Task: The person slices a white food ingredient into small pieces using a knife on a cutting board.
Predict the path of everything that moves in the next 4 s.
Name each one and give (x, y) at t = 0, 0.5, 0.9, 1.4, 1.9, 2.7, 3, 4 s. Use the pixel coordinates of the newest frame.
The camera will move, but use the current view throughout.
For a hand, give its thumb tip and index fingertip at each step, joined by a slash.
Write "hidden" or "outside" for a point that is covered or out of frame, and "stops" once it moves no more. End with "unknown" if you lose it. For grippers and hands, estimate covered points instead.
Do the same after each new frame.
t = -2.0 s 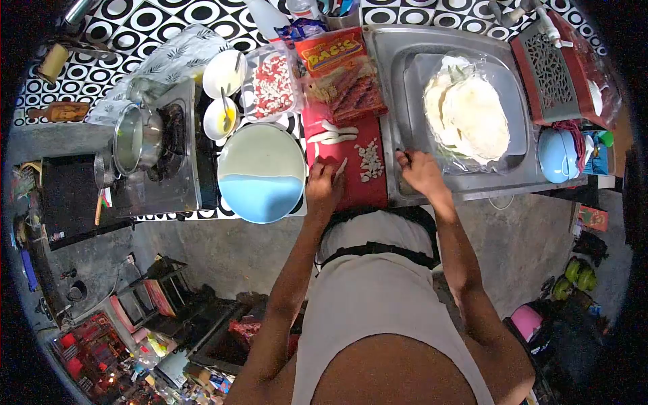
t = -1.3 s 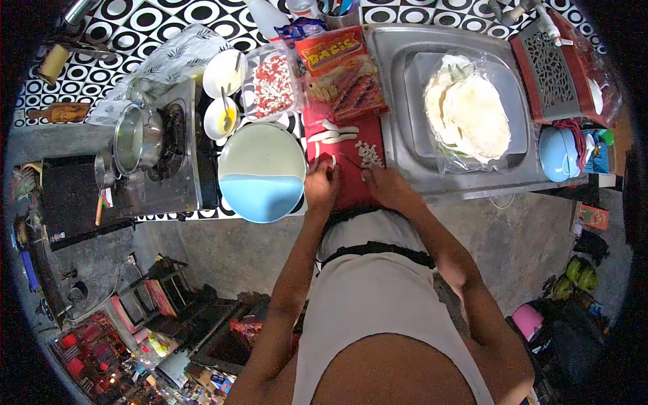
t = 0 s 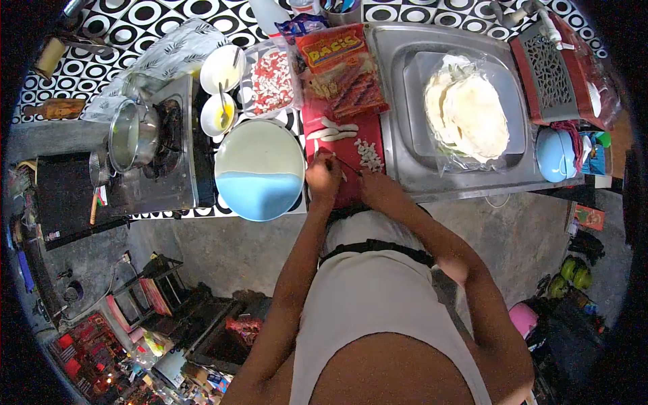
white food strip: (333, 162) (331, 179) (329, 167) (335, 160) (334, 161) (330, 169) (331, 168) (333, 159)
left hand: (333, 159)/(330, 159) (327, 169)/(322, 170) (333, 171)/(328, 167) (337, 162)/(333, 156) (338, 161)/(334, 160) (327, 159)/(323, 160) (332, 162)/(326, 162) (336, 156)/(331, 156)

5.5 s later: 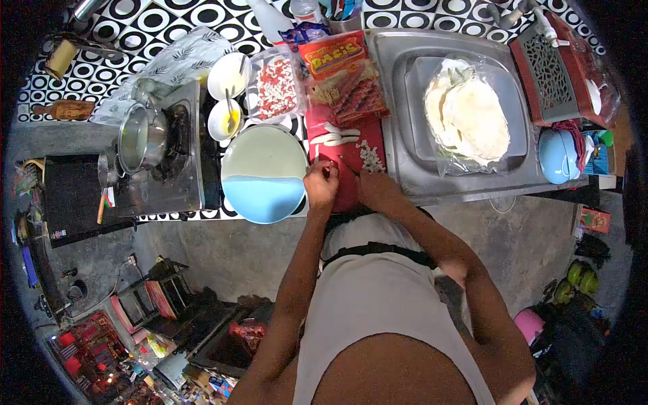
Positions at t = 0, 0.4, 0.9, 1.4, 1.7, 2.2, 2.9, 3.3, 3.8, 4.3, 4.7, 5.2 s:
small kitchen knife: (352, 170) (372, 169) (354, 169) (350, 170) (348, 170) (356, 175) (368, 167) (369, 168) (355, 171) (360, 169) (350, 171) (364, 171)
left hand: (332, 166)/(329, 165) (339, 167)/(333, 163) (338, 162)/(334, 161) (337, 162)/(334, 162) (337, 162)/(334, 164) (337, 160)/(333, 161) (337, 172)/(330, 164) (338, 168)/(334, 160) (339, 168)/(336, 155) (348, 162)/(344, 143) (337, 170)/(329, 163) (340, 163)/(336, 159)

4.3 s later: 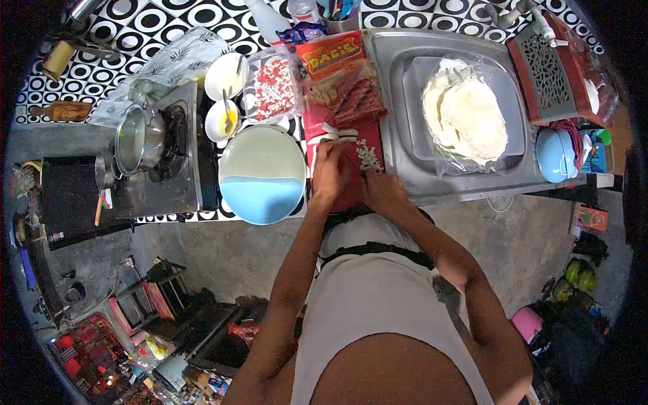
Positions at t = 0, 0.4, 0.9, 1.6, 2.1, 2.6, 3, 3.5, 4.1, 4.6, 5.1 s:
left hand: (346, 162)/(341, 144) (335, 170)/(327, 164) (338, 164)/(334, 159) stops

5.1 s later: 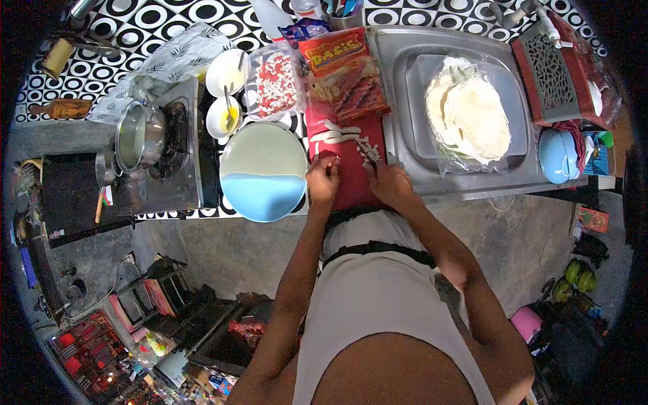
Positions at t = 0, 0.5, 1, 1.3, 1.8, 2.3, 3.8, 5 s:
small kitchen knife: (367, 158) (371, 167) (372, 169) (374, 168) (372, 166) (356, 171) (369, 170) (367, 171)
left hand: (337, 160)/(334, 158) (342, 166)/(337, 156) (348, 164)/(353, 146) (348, 161)/(349, 143) (334, 169)/(333, 159) (343, 165)/(338, 160) (334, 166)/(332, 164) (342, 173)/(340, 165)

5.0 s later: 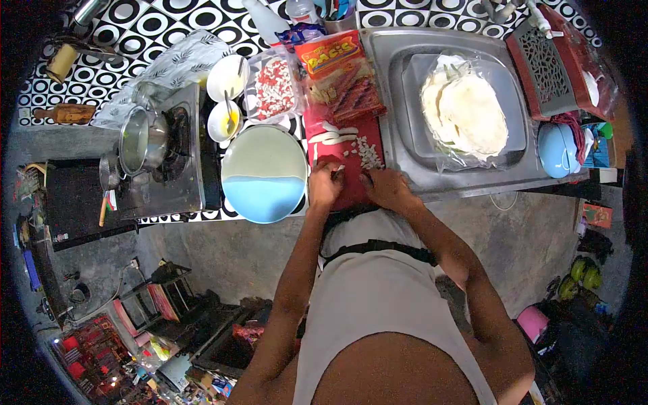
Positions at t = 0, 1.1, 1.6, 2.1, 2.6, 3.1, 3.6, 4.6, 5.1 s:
small kitchen knife: (364, 170) (353, 174) (361, 176) (367, 170) (363, 172) (346, 190) (343, 190) (369, 182) (365, 181)
white food strip: (339, 168) (338, 164) (337, 165) (332, 175) (335, 180) (334, 182) (334, 182) (344, 176) (351, 172)
left hand: (340, 173)/(338, 165) (340, 166)/(336, 162) (338, 162)/(333, 164) (335, 177)/(331, 176) (335, 181)/(331, 181) (332, 185)/(331, 182) (330, 187)/(333, 185) (346, 178)/(344, 172) (350, 178)/(348, 173)
right hand: (361, 181)/(372, 180) (357, 182)/(370, 187) (373, 188)/(385, 191) (369, 181)/(382, 181) (366, 184)/(376, 186) (350, 198)/(362, 203) (344, 195)/(352, 206) (372, 192)/(376, 201) (372, 200)/(375, 201)

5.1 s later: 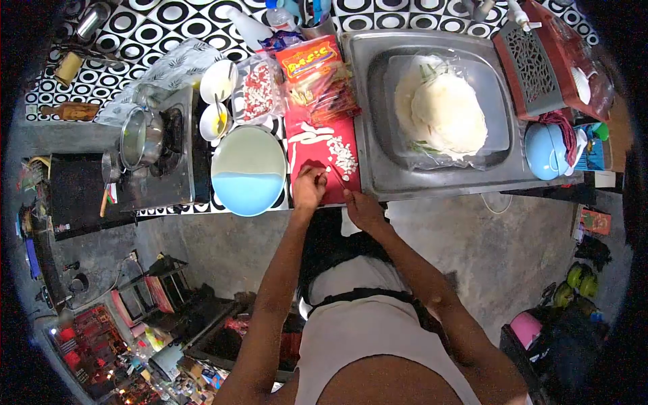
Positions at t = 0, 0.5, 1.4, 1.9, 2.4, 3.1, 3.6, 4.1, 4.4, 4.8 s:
small kitchen knife: (339, 178) (332, 182) (342, 180) (331, 182) (333, 185) (330, 188) (329, 181) (319, 206) (325, 186) (348, 181)
white food strip: (325, 170) (325, 170) (308, 175) (326, 171) (325, 172) (320, 172) (319, 174) hidden hidden hidden
left hand: (324, 176)/(322, 171) (325, 171)/(322, 170) (305, 181)/(305, 173) (324, 174)/(322, 171) (324, 173)/(322, 171) (320, 174)/(319, 167) (320, 174)/(318, 171) (318, 168)/(318, 164) (323, 162)/(326, 155) (303, 144)/(304, 132)
right hand: (345, 196)/(349, 198) (334, 191)/(342, 201) (341, 190)/(354, 197) (333, 193)/(340, 200) (333, 196)/(343, 204) (333, 201)/(341, 209) (329, 191)/(341, 203) (328, 207)/(341, 212) (328, 191)/(342, 201) (340, 182)/(349, 190)

